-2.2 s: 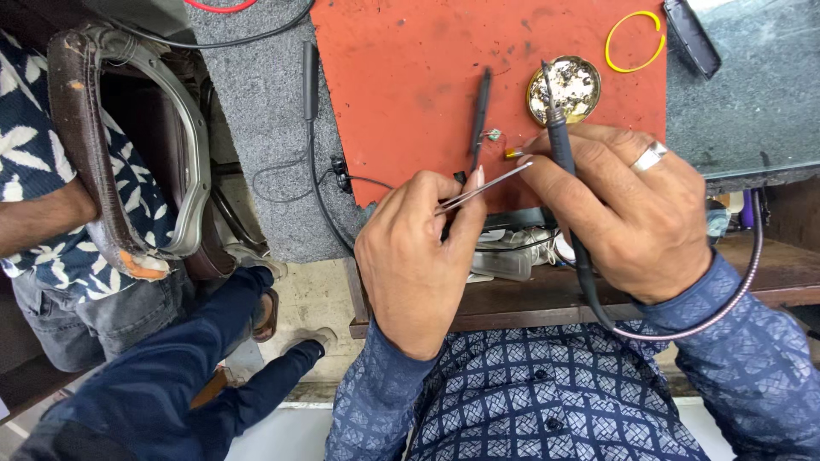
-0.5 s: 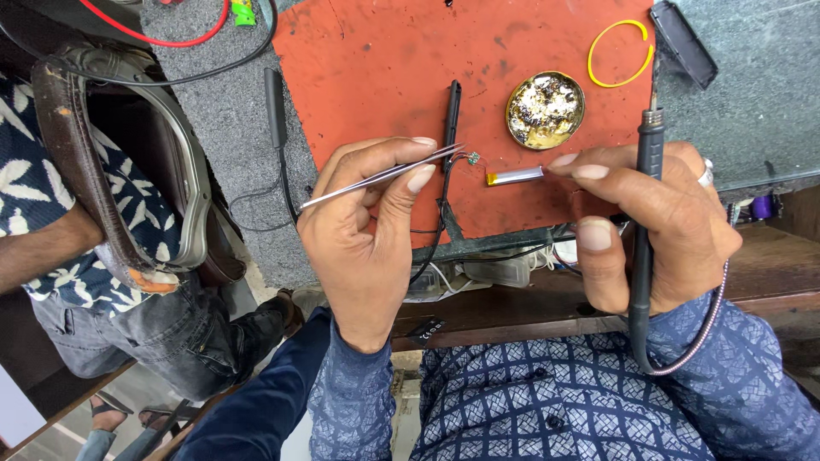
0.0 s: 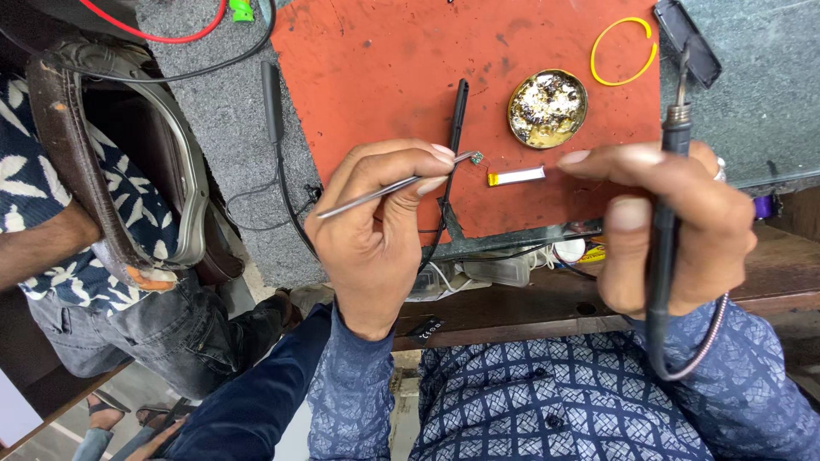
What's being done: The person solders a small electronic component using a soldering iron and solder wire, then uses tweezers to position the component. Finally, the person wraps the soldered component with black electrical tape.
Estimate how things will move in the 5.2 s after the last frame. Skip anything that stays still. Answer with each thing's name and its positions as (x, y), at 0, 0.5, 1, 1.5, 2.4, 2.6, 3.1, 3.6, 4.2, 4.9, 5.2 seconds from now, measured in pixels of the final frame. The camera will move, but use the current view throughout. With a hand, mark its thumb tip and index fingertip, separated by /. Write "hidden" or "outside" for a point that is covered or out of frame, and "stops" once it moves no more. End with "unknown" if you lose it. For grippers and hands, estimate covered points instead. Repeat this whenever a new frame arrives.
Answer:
black soldering iron: (668, 205) (669, 230) (630, 187) (606, 202) (606, 201) (607, 201) (607, 201) (622, 192) (666, 164) hidden hidden
metal tweezers: (391, 188) (396, 196) (408, 211) (407, 215) (408, 218) (408, 218) (408, 219) (409, 218) (401, 209) (296, 86) (368, 88)
black neckband earphones: (438, 237) (438, 232) (437, 230) (434, 231) (433, 230) (434, 230) (433, 231) (434, 230) (435, 232) (394, 270) (394, 270)
left hand: (428, 165)/(436, 169) (429, 164)/(440, 172) (427, 176)/(442, 176) (427, 179)/(441, 170) (430, 181)/(445, 173) (430, 183)/(445, 175) (431, 183)/(446, 175) (433, 183)/(444, 177) (436, 177)/(441, 180) (305, 135)/(288, 115) (406, 170)/(380, 153)
right hand: (617, 199)/(645, 160) (612, 189)/(611, 149) (569, 164)/(571, 152) (540, 180)/(532, 157) (537, 181)/(527, 161) (537, 177)/(531, 156) (538, 180)/(530, 157) (563, 171)/(565, 153) (625, 144)/(626, 130) unknown

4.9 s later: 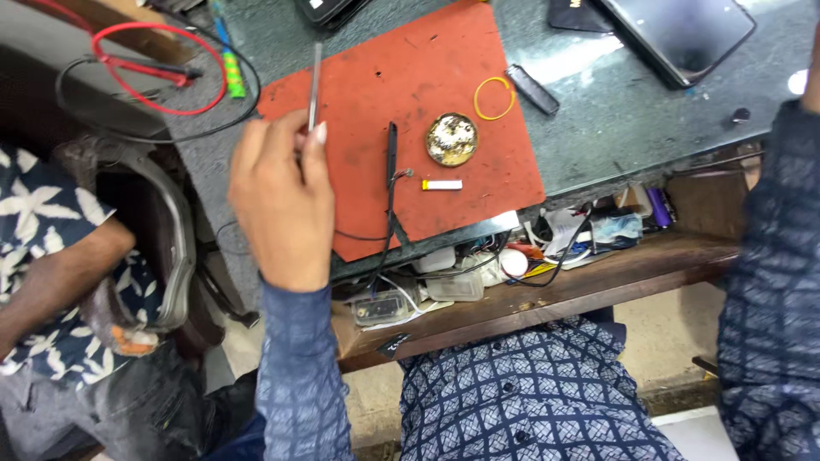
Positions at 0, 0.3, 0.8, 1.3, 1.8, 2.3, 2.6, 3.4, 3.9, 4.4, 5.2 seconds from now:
metal tweezers: (314, 96) (363, 112) stops
black neckband earphones: (386, 250) (386, 250) (318, 250) (375, 264) (364, 280) (360, 277) (374, 280) (331, 249) (348, 252) (366, 267) (369, 266)
small silver battery with yellow tape: (442, 184) (442, 184) (446, 215) (449, 244) (453, 271) (496, 242) (487, 228) (452, 227) (431, 226) (471, 248) (465, 224)
left hand: (318, 132)/(306, 115) (397, 160)/(377, 147) (438, 224)/(439, 205) (436, 298)/(420, 286) (427, 267)/(426, 250) (426, 258)/(413, 234) (439, 256)/(439, 231) (387, 232)/(400, 221) (404, 242)/(407, 225) (422, 247)/(440, 234) (444, 251)/(450, 240)

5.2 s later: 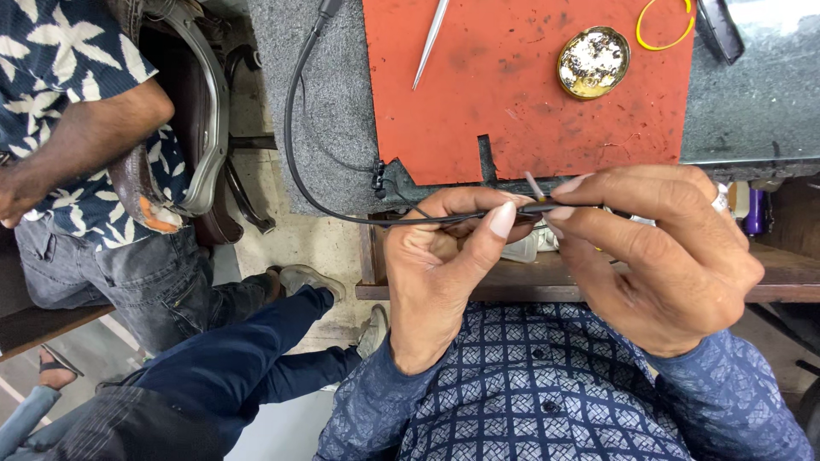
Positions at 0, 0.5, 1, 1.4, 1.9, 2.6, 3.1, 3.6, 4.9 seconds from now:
black neckband earphones: (404, 222) (402, 224) (403, 231) (407, 230) (410, 229) (388, 238) (380, 234) (380, 225) (366, 230)
small silver battery with yellow tape: (536, 187) (556, 228) (553, 228) hidden hidden hidden hidden hidden hidden
left hand: (503, 216)/(509, 204) (503, 220)/(508, 211) (501, 217)/(505, 213) (508, 221)/(509, 213) (512, 226)/(515, 206) (526, 263)/(545, 243) (509, 258)/(527, 233) (501, 243)/(520, 223) (539, 257)/(529, 248)
right hand: (563, 218)/(568, 213) (585, 211)/(588, 221) (581, 210)/(581, 218) (548, 218)/(564, 200) (567, 212)/(586, 198) (584, 233)/(599, 213) (571, 248)/(590, 230) (569, 250)/(587, 232) (603, 218)/(622, 215)

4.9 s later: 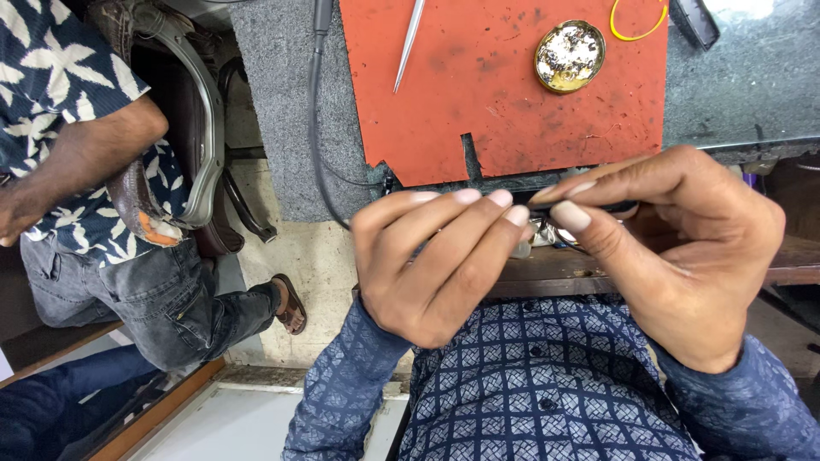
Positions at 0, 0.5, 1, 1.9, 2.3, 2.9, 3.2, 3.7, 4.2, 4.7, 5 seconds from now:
black neckband earphones: (346, 227) (409, 236) (389, 244) (399, 254) (404, 245) (412, 239) (417, 244) (419, 249) (409, 238) (399, 233) (399, 230)
small silver battery with yellow tape: hidden (521, 225) (531, 216) (550, 199) (545, 206) hidden hidden hidden (527, 247) (593, 216) (590, 225)
left hand: (515, 245)/(501, 235) (511, 243)/(495, 201) (501, 223)/(499, 200) (517, 249)/(520, 234) (516, 243)/(520, 227) (520, 233)/(524, 220) (524, 235)/(525, 221) (525, 249)/(528, 228) (512, 234)/(510, 218) (508, 224)/(503, 205) (513, 227)/(508, 207)
right hand: (575, 203)/(593, 199) (572, 201)/(591, 192) (527, 232)/(541, 215) (554, 259)/(542, 242) (560, 256)/(549, 239) (574, 236)/(591, 207) (573, 235)/(586, 207) (578, 245)/(601, 218) (548, 261)/(581, 187) (596, 226)/(618, 211) (580, 221)/(592, 194)

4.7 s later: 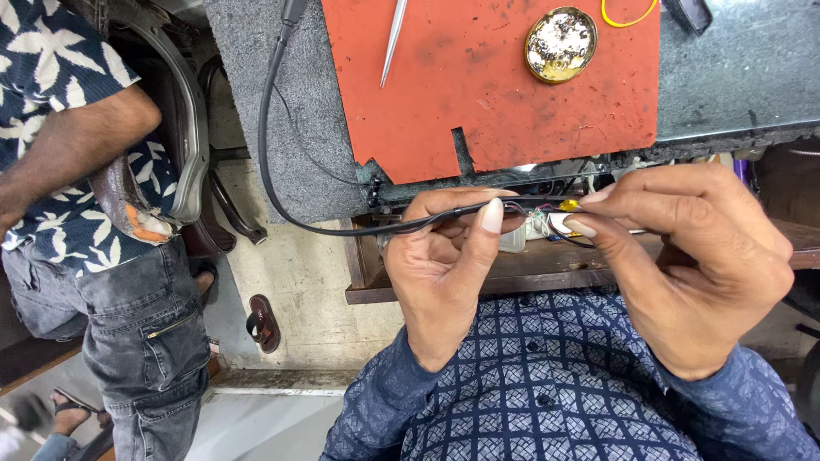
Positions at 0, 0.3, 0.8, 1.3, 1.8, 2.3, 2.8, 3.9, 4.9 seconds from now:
small silver battery with yellow tape: (579, 205) (576, 214) hidden hidden hidden hidden (536, 204) (562, 204) (539, 208)
left hand: (494, 216)/(489, 197) (499, 219)/(494, 199) (517, 232)/(513, 202) (515, 234)/(509, 207) (510, 237)/(509, 225) (505, 227)/(503, 207) (501, 223)/(496, 199) (507, 228)/(500, 202) (499, 219)/(495, 192)
right hand: (583, 215)/(604, 199) (566, 211)/(576, 183) (508, 210)/(495, 196) (492, 211)/(488, 198) (473, 218)/(476, 201) (545, 206)/(525, 193) (564, 225)/(551, 205) (555, 223)/(555, 190) (556, 224)/(568, 202)

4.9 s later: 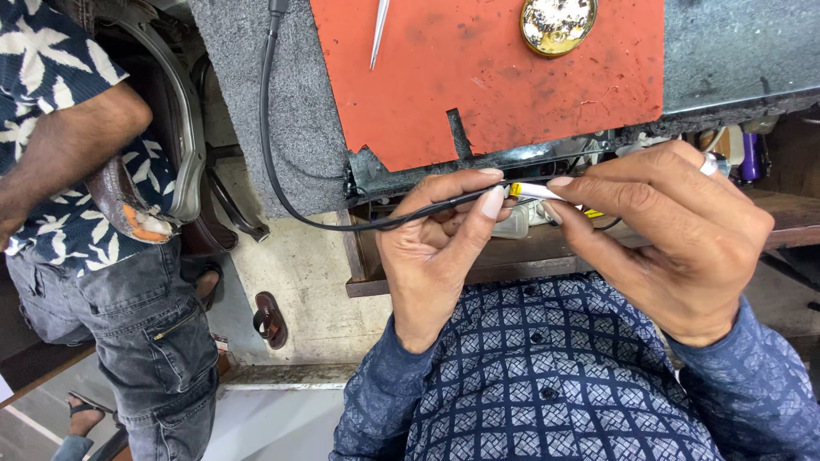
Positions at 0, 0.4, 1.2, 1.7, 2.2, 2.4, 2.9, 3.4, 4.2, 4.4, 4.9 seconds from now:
black neckband earphones: (384, 224) (387, 230) (400, 233) (399, 231) (396, 238) (397, 235) (409, 247) (400, 236) (404, 220) stops
small silver battery with yellow tape: (537, 191) (548, 204) (543, 215) (557, 196) (536, 196) (537, 200) (556, 211) (541, 200) hidden hidden hidden
black plastic casing cover: hidden hidden hidden hidden hidden hidden hidden hidden (565, 183) (549, 192) (551, 179)
left hand: (495, 203)/(491, 175) (501, 204)/(492, 179) (519, 220)/(516, 193) (503, 204)/(498, 182) (511, 213)/(506, 186) (513, 214)/(506, 188) (528, 227)/(528, 202) (508, 214)/(502, 193) (503, 197)/(500, 177) (508, 204)/(508, 180) (489, 191)/(509, 169)
right hand: (556, 207)/(567, 183) (553, 203)/(571, 181) (553, 205)/(559, 171) (568, 209)/(610, 156) (552, 210)/(554, 188) (555, 204)/(557, 182) (567, 216)/(578, 201) (686, 102)/(684, 95) (591, 195)/(605, 161) (575, 199)/(584, 170) (577, 184)/(587, 153)

